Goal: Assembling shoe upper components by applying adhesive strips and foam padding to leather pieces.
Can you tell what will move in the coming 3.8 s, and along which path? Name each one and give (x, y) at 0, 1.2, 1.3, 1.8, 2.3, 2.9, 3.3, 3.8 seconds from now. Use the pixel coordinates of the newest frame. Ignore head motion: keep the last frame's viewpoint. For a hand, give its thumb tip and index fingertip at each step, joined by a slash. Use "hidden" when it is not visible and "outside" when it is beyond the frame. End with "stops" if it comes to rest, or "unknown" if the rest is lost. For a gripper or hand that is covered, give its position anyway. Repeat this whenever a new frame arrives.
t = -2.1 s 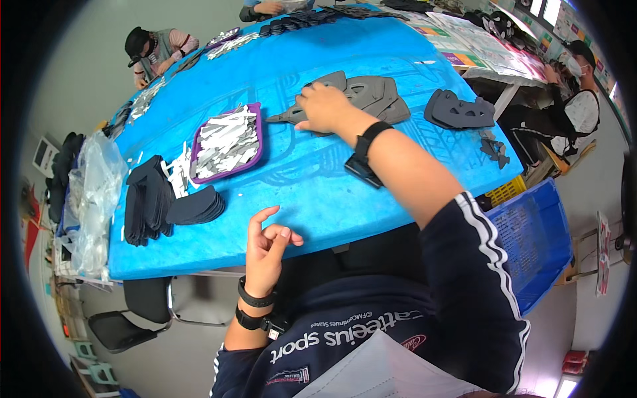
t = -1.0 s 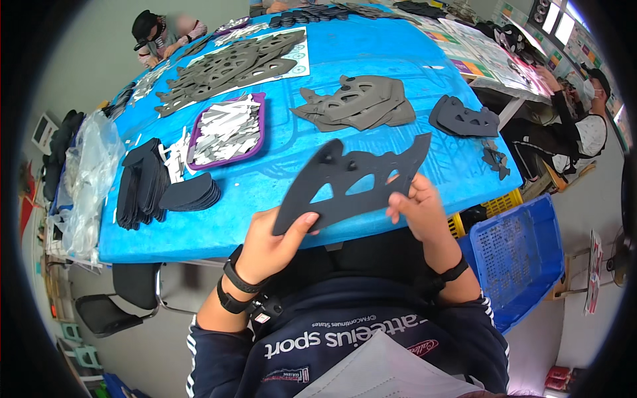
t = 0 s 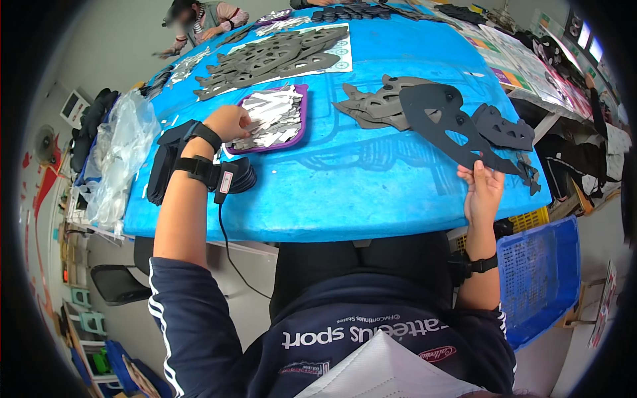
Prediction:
dark leather shoe upper with cutouts: (455, 129) (447, 131) (459, 137) (349, 179) (334, 202) (329, 206) (333, 206) (335, 205)
short white adhesive strip: hidden (260, 95) (326, 138) hidden hidden (370, 215) stops
left hand: (246, 135)/(244, 122) (249, 100)/(252, 97) (312, 138)/(317, 135) (358, 249)/(366, 204) (342, 214)/(331, 222) (335, 226)/(329, 218) (337, 222)/(333, 215) (333, 219)/(334, 204)
right hand: (478, 161)/(478, 154) (474, 162)/(476, 164) (484, 167)/(484, 166) (409, 194)/(409, 188) (392, 214)/(396, 208) (388, 218)/(395, 211) stops

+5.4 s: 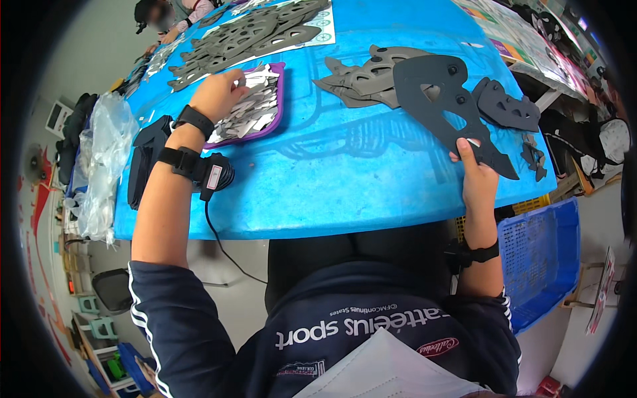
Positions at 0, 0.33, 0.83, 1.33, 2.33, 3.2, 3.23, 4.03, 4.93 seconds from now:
dark leather shoe upper with cutouts: (450, 109) (449, 109) (457, 108) (431, 137) (353, 197) (353, 194) (354, 194) (352, 196) (350, 186)
short white adhesive strip: hidden hidden hidden (472, 176) hidden hidden hidden hidden (407, 177)
long white adhesive strip: hidden (249, 78) (359, 201) (353, 203) (363, 209) (363, 209) (363, 209) (363, 208) (359, 197)
left hand: (243, 90)/(239, 83) (223, 86)/(226, 81) (321, 201)/(318, 191) (334, 226)/(339, 201) (305, 219)/(299, 214) (305, 215)/(298, 212) (305, 215)/(298, 213) (309, 215)/(297, 217) (322, 218)/(307, 191)
right hand: (460, 139)/(460, 138) (459, 139)/(460, 138) (465, 139)/(464, 138) (451, 180)/(453, 171) (404, 196)/(418, 184) (403, 192)/(412, 181) (403, 192)/(412, 181) (403, 192)/(414, 188) (347, 210)/(346, 199)

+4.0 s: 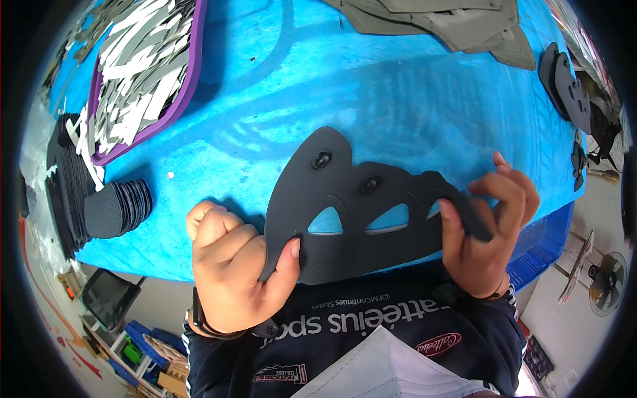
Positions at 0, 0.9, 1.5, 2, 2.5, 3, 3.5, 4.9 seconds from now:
dark leather shoe upper with cutouts: (358, 211) (375, 261) (435, 269) (386, 204) (460, 125) (324, 245) (334, 183) (330, 179)
long white adhesive strip: (376, 231) (388, 272) (386, 241) (384, 219) (455, 137) (335, 265) hidden hidden
oval foam pad, black with white back: (104, 211) (104, 211) (104, 211) (113, 188) (55, 269) (311, 336) (337, 243) (328, 221)
left hand: (287, 244)/(268, 255) (317, 302)/(281, 270) (260, 310)/(247, 273) (127, 212)/(107, 167) (81, 291)/(36, 242) (316, 356)/(229, 327) (297, 269)/(278, 220) (283, 252)/(270, 225)
right hand: (440, 203)/(458, 201) (365, 293)/(363, 276) (498, 249)/(503, 234) (347, 270)/(341, 238) (465, 191)/(516, 126) (391, 315)/(428, 263) (399, 256)/(406, 230) (397, 237)/(403, 214)

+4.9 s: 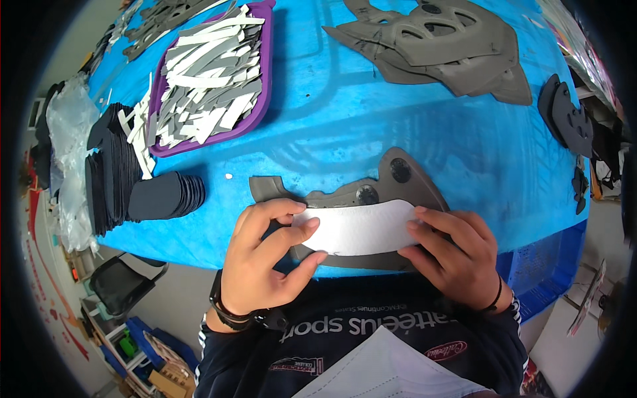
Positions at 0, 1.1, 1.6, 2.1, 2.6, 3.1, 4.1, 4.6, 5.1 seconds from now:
dark leather shoe upper with cutouts: (360, 195) (387, 239) (443, 279) (429, 259) (598, 120) (561, 107) (574, 120) stops
short white adhesive strip: hidden hidden (520, 286) (490, 263) (618, 148) hidden hidden hidden hidden
long white adhesive strip: hidden hidden (433, 304) (421, 279) (600, 126) hidden hidden hidden hidden
oval foam pad, black with white back: (356, 228) (382, 263) hidden hidden hidden hidden hidden hidden hidden
dark leather shoe upper with cutouts: (438, 35) (438, 35) (438, 35) (438, 35) (438, 35) (438, 35) (427, 22) stops
left hand: (315, 253)/(310, 227) (315, 285)/(333, 278) (349, 323)/(343, 295) (332, 302)/(315, 246) (224, 252)/(201, 193) (239, 234)/(211, 188) unknown
right hand: (411, 248)/(417, 227) (396, 284)/(386, 266) (476, 303)/(492, 281) (492, 269)/(495, 253) (612, 152)/(614, 145) (561, 93)/(580, 85) (445, 37)/(452, 20) (460, 34)/(493, 13) (455, 33)/(487, 12)

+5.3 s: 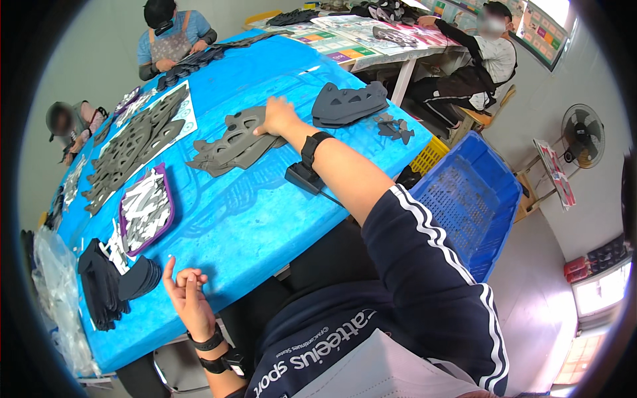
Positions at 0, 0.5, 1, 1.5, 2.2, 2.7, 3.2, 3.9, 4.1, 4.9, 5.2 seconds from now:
dark leather shoe upper with cutouts: (241, 132) (197, 162) (215, 266) (224, 237) (208, 246) (211, 242) (218, 180) (233, 163) (237, 147) stops
left hand: (190, 275)/(172, 257) (193, 278)/(172, 258) (205, 290)/(206, 270) (225, 256)/(203, 228) (165, 281)/(161, 244) (196, 269)/(184, 244) (190, 235)/(180, 214) (139, 215)/(138, 209) (143, 217)/(141, 211) (135, 208)/(134, 205) (147, 202)/(151, 196)
right hand: (254, 132)/(269, 107) (237, 155)/(235, 141) (264, 261)/(256, 238) (260, 283)/(238, 246) (268, 251)/(251, 215) (292, 223)/(289, 196) (278, 183)/(277, 175) (287, 170)/(285, 159) stops

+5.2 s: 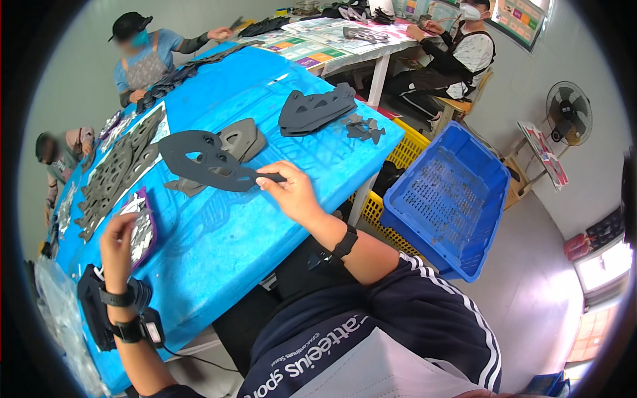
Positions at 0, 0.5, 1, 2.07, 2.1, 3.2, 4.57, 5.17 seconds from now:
dark leather shoe upper with cutouts: (211, 162) (213, 161) (212, 163) (209, 165) (210, 164) (210, 164) (210, 169) (203, 175)
long gray adhesive strip: (134, 216) (169, 233) (200, 230) (200, 240) stops
short gray adhesive strip: hidden hidden hidden hidden hidden (217, 253) (233, 261) (233, 261)
left hand: (132, 224)/(135, 218) (167, 242)/(165, 239) (189, 231)/(187, 224) (123, 242)/(123, 238) (125, 243)/(125, 239) (203, 266)/(206, 262) (198, 244)/(193, 226) (198, 360)/(122, 372)

